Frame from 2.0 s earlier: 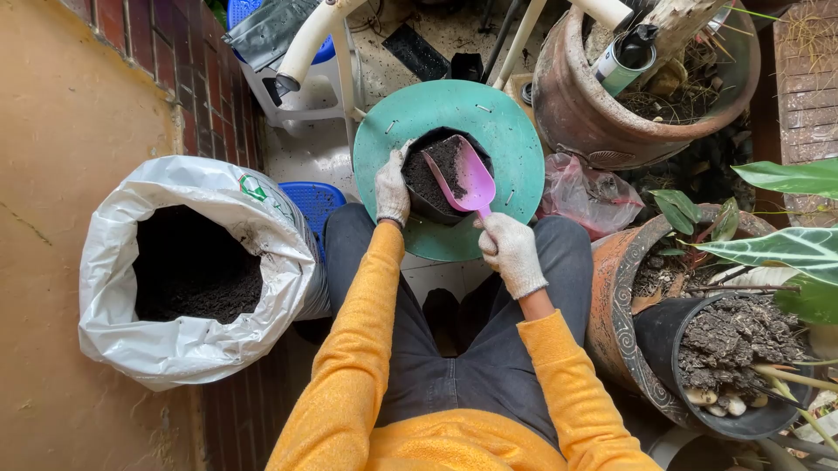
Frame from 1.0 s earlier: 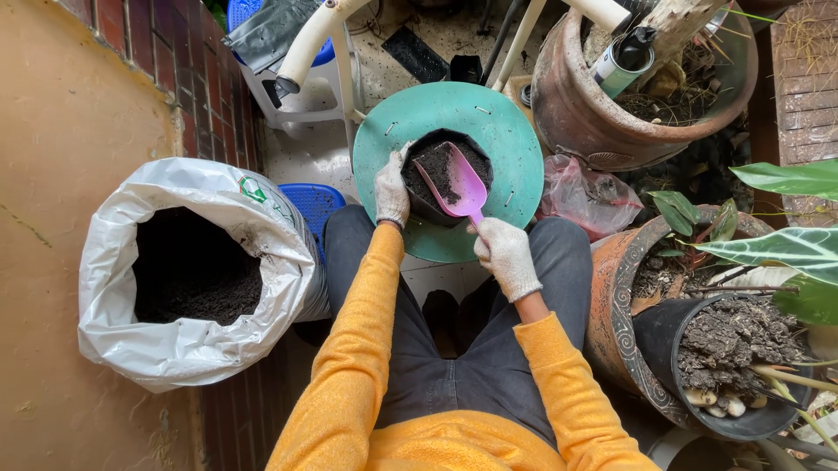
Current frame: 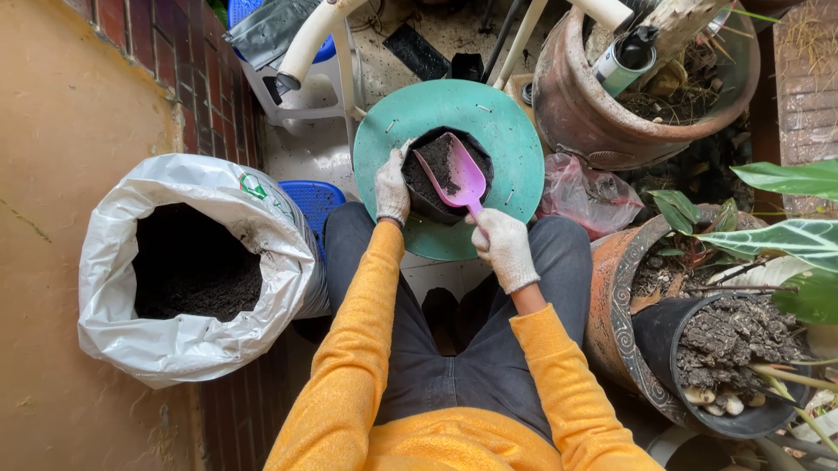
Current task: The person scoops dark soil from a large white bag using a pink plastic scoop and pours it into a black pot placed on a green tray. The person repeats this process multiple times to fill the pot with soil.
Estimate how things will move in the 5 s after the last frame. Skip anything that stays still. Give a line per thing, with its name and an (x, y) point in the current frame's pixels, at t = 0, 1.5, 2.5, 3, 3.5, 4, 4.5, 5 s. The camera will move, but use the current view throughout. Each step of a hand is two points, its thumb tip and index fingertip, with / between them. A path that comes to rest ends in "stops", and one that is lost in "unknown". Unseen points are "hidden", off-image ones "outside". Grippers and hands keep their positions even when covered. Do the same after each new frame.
left hand: (397, 149)/(410, 147) (399, 147)/(411, 144) (437, 128)/(437, 123) (411, 133)/(423, 130) (409, 127)/(419, 129) (406, 134)/(416, 135) (400, 151)/(411, 151) (400, 149)/(411, 147)
right hand: (479, 212)/(480, 223) (480, 220)/(474, 225) (479, 212)/(483, 229) (491, 207)/(498, 223) (482, 205)/(496, 219) (476, 201)/(490, 214) (491, 205)/(500, 220) (492, 210)/(482, 222)

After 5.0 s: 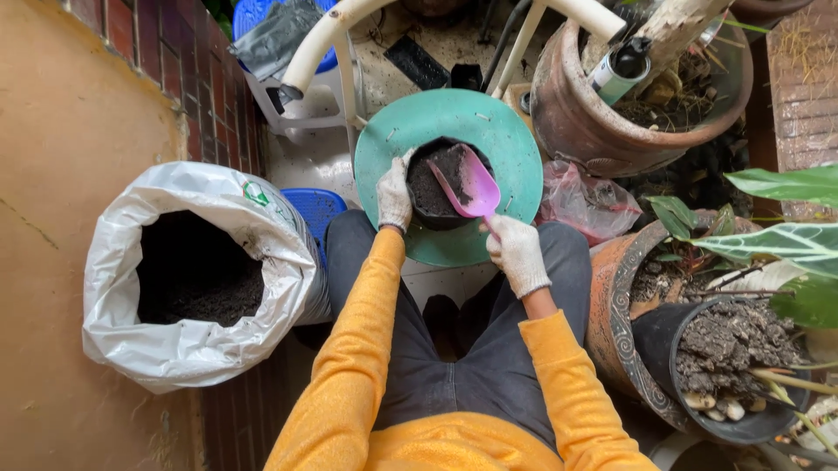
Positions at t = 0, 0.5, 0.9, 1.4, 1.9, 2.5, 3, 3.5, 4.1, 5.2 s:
pink plastic scoop: (470, 187) (462, 192) (462, 190) (467, 185) (468, 184) (454, 187) (423, 198) (351, 222) (220, 294) (189, 306)
left hand: (400, 157)/(411, 155) (404, 155)/(416, 154) (404, 156)/(414, 153) (404, 155)/(413, 155) (404, 153)/(412, 153) (387, 169)/(395, 156) (344, 199)/(342, 220) (228, 263)/(233, 280) (141, 314)/(138, 334) (216, 373)/(205, 380)
right hand: (490, 217)/(481, 228) (483, 224)/(480, 235) (485, 221)/(486, 233) (487, 220)/(480, 229) (489, 214)/(487, 227) (476, 215)/(484, 232) (464, 240)/(460, 239) (414, 256)/(406, 262) (264, 295)/(286, 310) (191, 282)/(221, 286)

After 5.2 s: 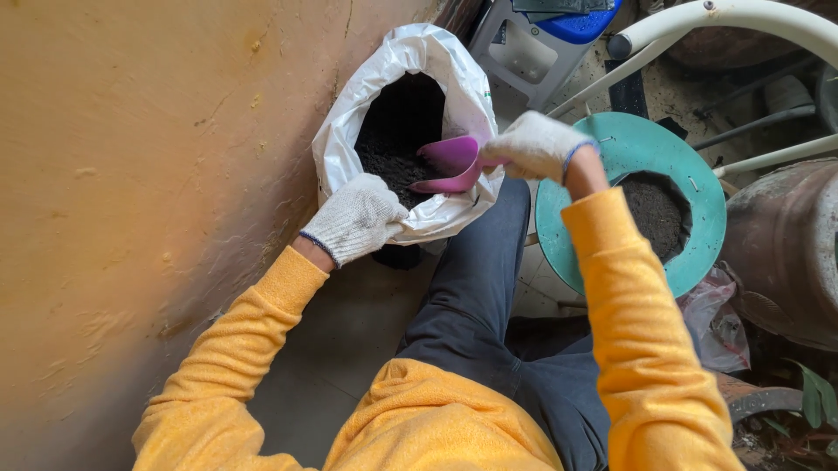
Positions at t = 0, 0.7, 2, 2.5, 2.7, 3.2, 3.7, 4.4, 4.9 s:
pink plastic scoop: (453, 165) (444, 158) (420, 104) (436, 133) (402, 119) (398, 108) (419, 141) (450, 128) (458, 145)
left hand: (405, 229)/(392, 228) (374, 140)/(344, 89) (360, 120)/(343, 115) (356, 121)/(347, 106) (355, 123)/(347, 101) (353, 122)/(346, 99) (350, 125)/(347, 99) (354, 121)/(351, 102) (358, 127)/(354, 103)
right hand: (475, 148)/(489, 169) (497, 111)/(486, 131) (453, 78)/(448, 135) (490, 93)/(481, 152) (431, 86)/(432, 141) (445, 71)/(442, 133) (439, 105)/(446, 162) (449, 122)/(488, 133) (467, 132)/(491, 153)

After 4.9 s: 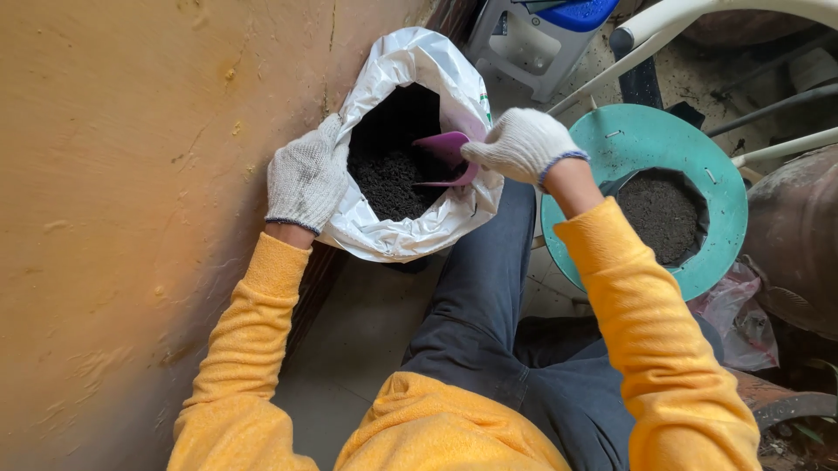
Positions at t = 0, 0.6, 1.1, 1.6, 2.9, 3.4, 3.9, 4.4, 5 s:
pink plastic scoop: (449, 160) (407, 160) (399, 151) (410, 161) (441, 170) (524, 186) (618, 219) (706, 254) (742, 257)
left hand: (345, 145)/(340, 120) (345, 140)/(335, 114) (344, 125)/(328, 121) (344, 120)/(329, 129) (367, 130)/(376, 79) (454, 137)/(452, 126) (555, 167)/(564, 153) (627, 205)/(642, 194) (675, 197)/(673, 171)
right hand: (457, 146)/(485, 166) (418, 166)/(433, 190) (421, 168)/(426, 187) (442, 180)/(446, 212) (474, 195)/(468, 225) (550, 217)/(548, 247) (637, 263)/(628, 276) (720, 292)/(714, 324) (739, 296)/(739, 326)

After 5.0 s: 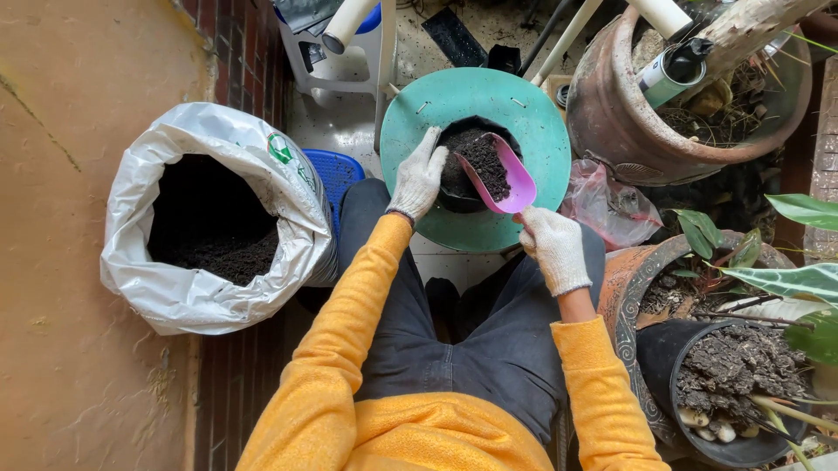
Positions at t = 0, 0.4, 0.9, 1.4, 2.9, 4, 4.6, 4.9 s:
pink plastic scoop: (499, 177) (491, 165) (487, 162) (486, 160) (499, 164) (501, 169) (490, 174) (493, 173)
left hand: (443, 149)/(437, 127) (427, 133)/(443, 126) (430, 131)/(442, 127) (427, 130)/(440, 124) (432, 134)/(438, 127) stops
right hand: (516, 209)/(526, 234) (511, 195)/(520, 215) (509, 193)/(520, 209) (513, 207)/(519, 212) (523, 220)/(524, 206) (526, 218)/(532, 204) stops

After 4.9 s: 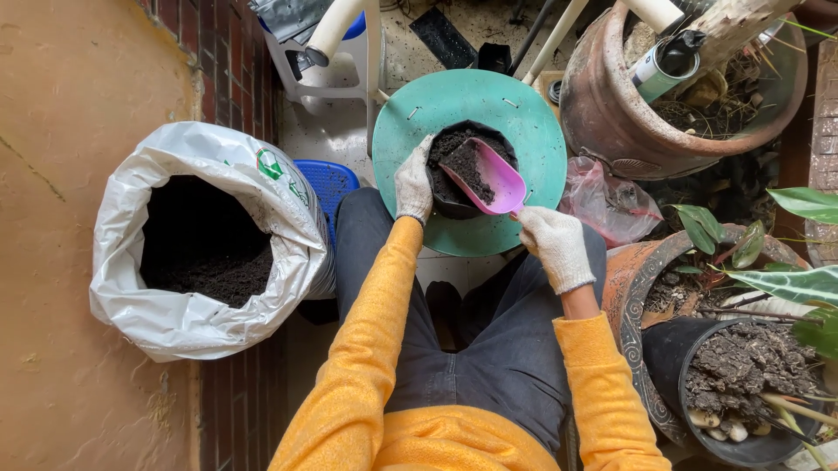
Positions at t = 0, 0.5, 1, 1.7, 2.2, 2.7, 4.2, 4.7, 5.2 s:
pink plastic scoop: (488, 179) (493, 179) (502, 178) (514, 170) (518, 168) (522, 173) (502, 189) (497, 190) (492, 190)
right hand: (526, 219)/(533, 207) (530, 219)/(538, 209) (537, 219)/(544, 211) (544, 205)/(548, 202) (543, 201)/(547, 198) (548, 205)/(554, 202) (535, 218)/(534, 218) (516, 215)/(529, 240) (514, 216)/(526, 236)

